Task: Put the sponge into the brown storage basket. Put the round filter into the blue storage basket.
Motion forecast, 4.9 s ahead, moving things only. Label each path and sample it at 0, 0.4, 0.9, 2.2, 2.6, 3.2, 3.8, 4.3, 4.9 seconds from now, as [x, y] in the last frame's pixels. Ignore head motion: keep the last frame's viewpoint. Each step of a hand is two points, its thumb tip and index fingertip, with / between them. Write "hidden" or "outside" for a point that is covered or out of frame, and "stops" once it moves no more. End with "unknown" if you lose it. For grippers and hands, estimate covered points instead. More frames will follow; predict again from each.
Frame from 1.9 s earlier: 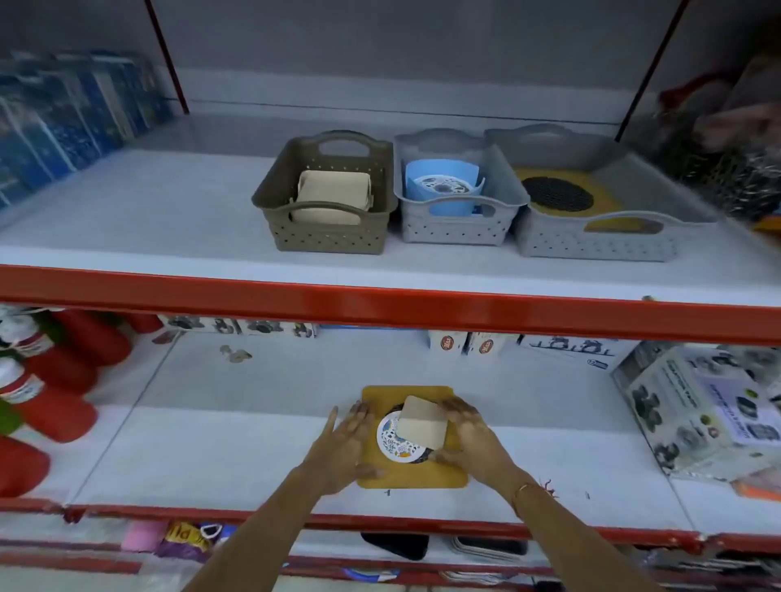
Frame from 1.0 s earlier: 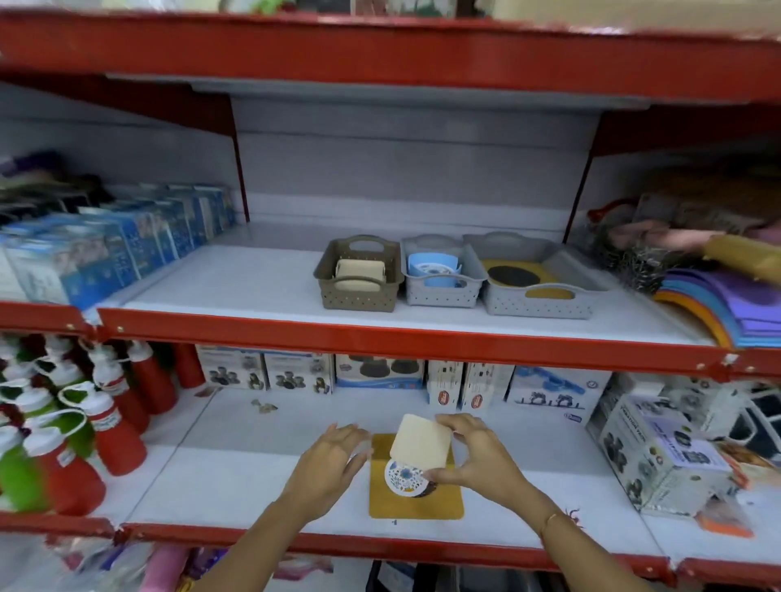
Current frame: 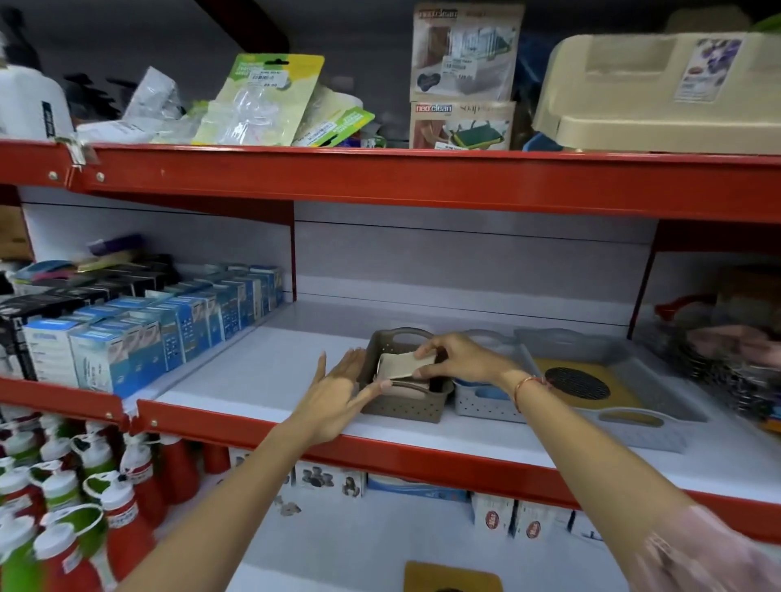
round white perforated filter: outside outside outside outside [463, 582] [501, 368] [475, 364] [482, 368] [482, 368]
yellow square tray with black mesh: [453, 581] [453, 581] [453, 581] [453, 581] [453, 581] [453, 581] [453, 581] [453, 581] outside
left hand: [387, 382]/[370, 353] [385, 383]/[366, 376] [382, 424]/[391, 396] outside [428, 571]/[426, 555] [472, 382]/[456, 355] [476, 385]/[460, 380] [473, 386]/[472, 382] outside/[459, 579]
right hand: [415, 375]/[415, 357] [415, 370]/[403, 369] [454, 415]/[441, 408] outside/[453, 582] outside/[471, 532] [493, 392]/[517, 341] [477, 368]/[480, 372] [497, 347]/[489, 349] outside

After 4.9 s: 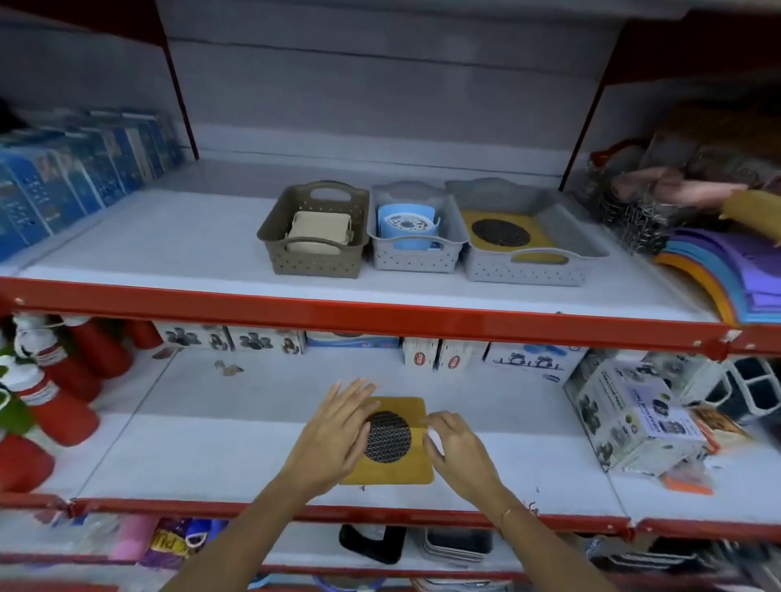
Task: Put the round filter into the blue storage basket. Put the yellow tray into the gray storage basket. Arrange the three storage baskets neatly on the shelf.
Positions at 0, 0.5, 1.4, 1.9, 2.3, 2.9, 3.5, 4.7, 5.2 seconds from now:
yellow square tray with black mesh: [387, 439] [381, 438] [408, 413] [501, 244] [537, 210] [512, 226] [502, 233] stops
left hand: [371, 425]/[380, 404] [357, 463]/[342, 437] [357, 497]/[338, 389] [453, 336]/[432, 217] [532, 210]/[507, 218] [488, 232]/[478, 236] [485, 176]/[476, 192] [432, 137]/[393, 175] [393, 104]/[373, 136]
right hand: [426, 433]/[419, 419] [400, 469]/[416, 440] [428, 495]/[475, 409] [528, 345]/[559, 265] [586, 235]/[576, 220] [547, 248]/[541, 233] [519, 207]/[510, 202] [422, 176]/[435, 185] [431, 141]/[424, 147]

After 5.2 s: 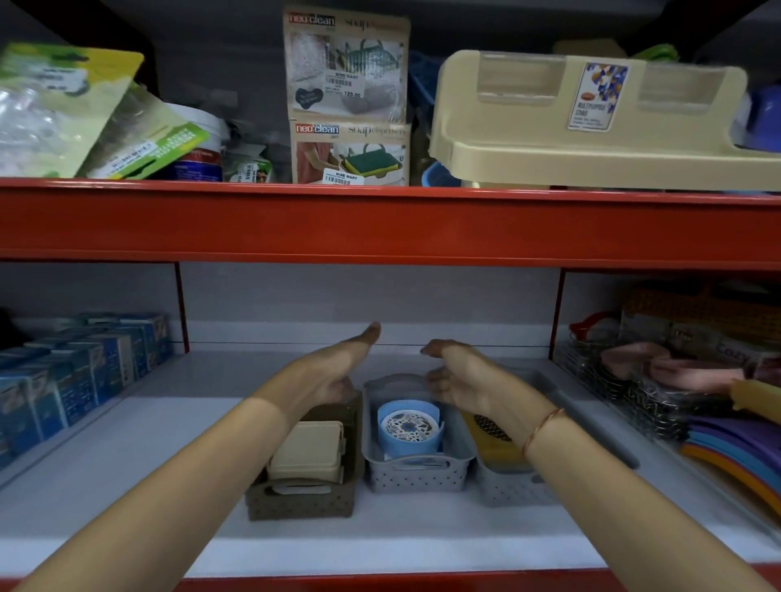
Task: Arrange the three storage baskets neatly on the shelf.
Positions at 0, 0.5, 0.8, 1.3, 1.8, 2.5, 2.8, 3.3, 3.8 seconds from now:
brown storage basket: [306, 461] [304, 461] [305, 461] [303, 462] [299, 457] [287, 494] [283, 497] [276, 520] [270, 552]
pale blue storage basket: [415, 439] [415, 439] [415, 439] [415, 439] [412, 446] [417, 487] [424, 495] stops
large gray storage basket: [537, 439] [537, 439] [537, 439] [537, 439] [537, 439] [537, 439] [527, 432] [541, 455] [549, 466]
left hand: [383, 324]/[364, 344] [317, 358]/[312, 392] [302, 350]/[292, 387] [312, 376]/[310, 386] [335, 493]/[349, 489] [323, 552]/[350, 539] [342, 510]/[324, 526] [359, 568]/[354, 575] [383, 587]/[371, 559]
right hand: [423, 354]/[416, 357] [313, 387]/[310, 405] [316, 387]/[321, 408] [339, 395]/[340, 396] [388, 482]/[380, 479] [385, 558]/[376, 544] [463, 454]/[470, 460] [551, 538]/[534, 535] [581, 571]/[537, 540]

